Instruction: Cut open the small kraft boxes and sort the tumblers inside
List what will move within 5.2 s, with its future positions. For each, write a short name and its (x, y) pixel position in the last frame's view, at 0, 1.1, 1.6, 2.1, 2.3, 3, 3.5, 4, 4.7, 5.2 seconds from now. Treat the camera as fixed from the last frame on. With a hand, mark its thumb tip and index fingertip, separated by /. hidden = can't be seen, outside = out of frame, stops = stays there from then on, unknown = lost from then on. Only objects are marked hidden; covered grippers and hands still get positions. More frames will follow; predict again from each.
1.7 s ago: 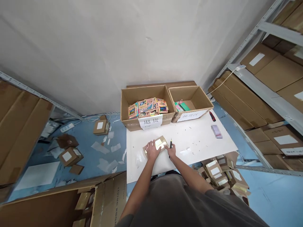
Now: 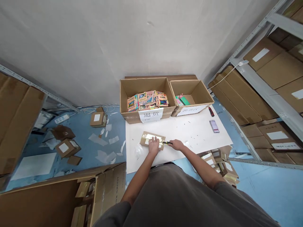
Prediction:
black and yellow utility knife: (168, 143) (168, 148) (177, 141) (167, 141) (166, 131) (186, 139) stops
left hand: (159, 150)/(159, 140) (158, 142)/(156, 133) (158, 141)/(157, 134) (157, 141)/(153, 135) (156, 144)/(151, 138) (158, 143)/(149, 139) (157, 145)/(150, 141) (142, 150)/(139, 143) (156, 155)/(150, 146) (156, 156)/(155, 154)
right hand: (167, 145)/(170, 145) (168, 148)/(167, 147) (176, 145)/(177, 144) (161, 143)/(166, 142) (161, 133)/(166, 132) (187, 137)/(187, 137) (160, 142)/(161, 137) (154, 145)/(156, 135) (161, 140)/(162, 141) (152, 142)/(147, 139)

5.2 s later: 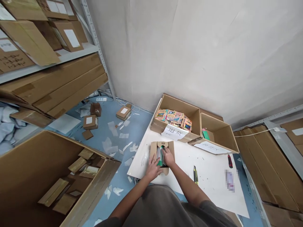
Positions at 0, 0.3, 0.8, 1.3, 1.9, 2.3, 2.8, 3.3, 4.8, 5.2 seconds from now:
small kraft mailer box: (162, 155) (160, 155) (158, 153) (157, 154) (156, 156) (157, 156) (157, 153) stops
green tumbler carton: (161, 156) (158, 156) (156, 154) (155, 156) (155, 157) (155, 157) (156, 152) (174, 149) (183, 162) (185, 162)
left hand: (162, 173)/(162, 169) (156, 168)/(157, 168) (153, 167)/(153, 166) (152, 167)/(152, 168) (150, 170)/(150, 170) (151, 170)/(151, 171) (151, 166)/(152, 167) (147, 165)/(148, 166) (177, 168)/(175, 163) (186, 159)/(187, 161)
right hand: (164, 156)/(161, 150) (162, 150)/(159, 140) (155, 152)/(157, 144) (153, 149)/(157, 143) (154, 150)/(157, 145) (155, 151)/(158, 145) (155, 150)/(160, 144) (177, 143)/(180, 138) (186, 170)/(188, 158) (181, 168)/(183, 156)

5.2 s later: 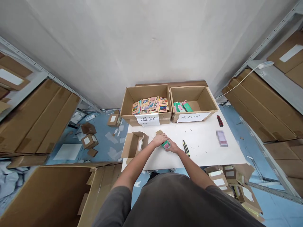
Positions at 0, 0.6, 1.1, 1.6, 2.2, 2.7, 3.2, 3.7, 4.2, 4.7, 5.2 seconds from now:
green tumbler carton: (166, 143) (167, 144) (167, 145) (167, 147) (166, 148) (168, 151) (181, 162) stops
pink tumbler: hidden hidden hidden (167, 147) (166, 145) (174, 136) (175, 133) (186, 131) (185, 132) (185, 129) (186, 131)
left hand: (165, 140)/(167, 141) (165, 146)/(165, 138) (164, 151)/(164, 139) (165, 152)/(164, 141) (167, 152)/(166, 142) (170, 151)/(163, 135) (177, 143)/(169, 130) (188, 146)/(178, 129) (189, 145)/(177, 132) (187, 145)/(178, 130) (188, 147)/(180, 131)
right hand: (166, 149)/(165, 138) (166, 150)/(167, 141) (165, 148)/(170, 139) (171, 148)/(169, 144) (167, 150)/(167, 144) (176, 133)/(180, 128) (180, 144)/(177, 122) (187, 142)/(192, 119) (183, 143)/(190, 120) (188, 141)/(193, 118) (189, 142)/(191, 121)

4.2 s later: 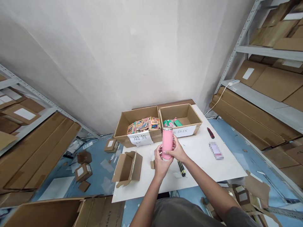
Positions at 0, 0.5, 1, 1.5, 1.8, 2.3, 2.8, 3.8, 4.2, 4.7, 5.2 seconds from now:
pink tumbler: (167, 143) (166, 140) (168, 142) (167, 144) (166, 146) (157, 153) (156, 158) hidden hidden hidden hidden
left hand: (172, 156)/(161, 144) (169, 154)/(162, 142) (170, 157)/(164, 143) (171, 157)/(161, 142) (171, 160)/(161, 144) (159, 149)/(152, 141) (157, 157)/(153, 149) (159, 165)/(157, 160) (158, 170)/(157, 163) (158, 171)/(159, 167) (161, 170)/(156, 162)
right hand: (164, 152)/(171, 132) (168, 150)/(173, 130) (169, 151)/(172, 132) (168, 151)/(171, 131) (167, 151)/(169, 132) (156, 159)/(159, 142) (163, 162)/(163, 154) (161, 168)/(160, 163) (162, 167)/(161, 161) (164, 169)/(162, 166) (161, 169)/(162, 159)

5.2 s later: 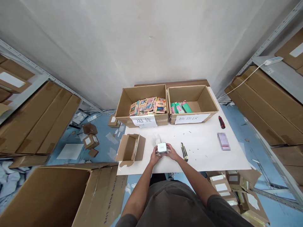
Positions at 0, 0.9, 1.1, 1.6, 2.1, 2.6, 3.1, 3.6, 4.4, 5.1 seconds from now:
small kraft mailer box: (131, 149) (131, 149) (131, 149) (131, 149) (131, 149) (131, 149) (137, 146) (142, 146) (161, 127) (274, 200)
green tumbler carton: (162, 149) (153, 132) (161, 119) (197, 97) (197, 102) (197, 106) stops
left hand: (163, 155)/(159, 145) (153, 140)/(149, 129) (161, 129)/(157, 117) (197, 105)/(191, 96) unknown
right hand: (164, 154)/(165, 144) (154, 138)/(156, 126) (161, 125)/(165, 113) (199, 103)/(202, 96) (206, 99)/(208, 95) (192, 107)/(193, 101) (136, 138)/(137, 131) (140, 167)/(140, 158) (168, 155)/(167, 155) outside

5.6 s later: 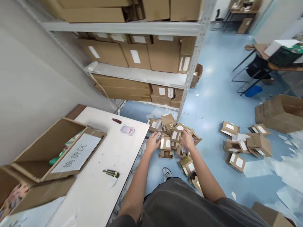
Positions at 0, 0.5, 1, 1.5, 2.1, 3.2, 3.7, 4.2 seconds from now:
left hand: (160, 140)/(161, 132) (118, 182)/(113, 174) outside unknown
right hand: (181, 137)/(180, 130) (131, 158)/(127, 151) outside unknown

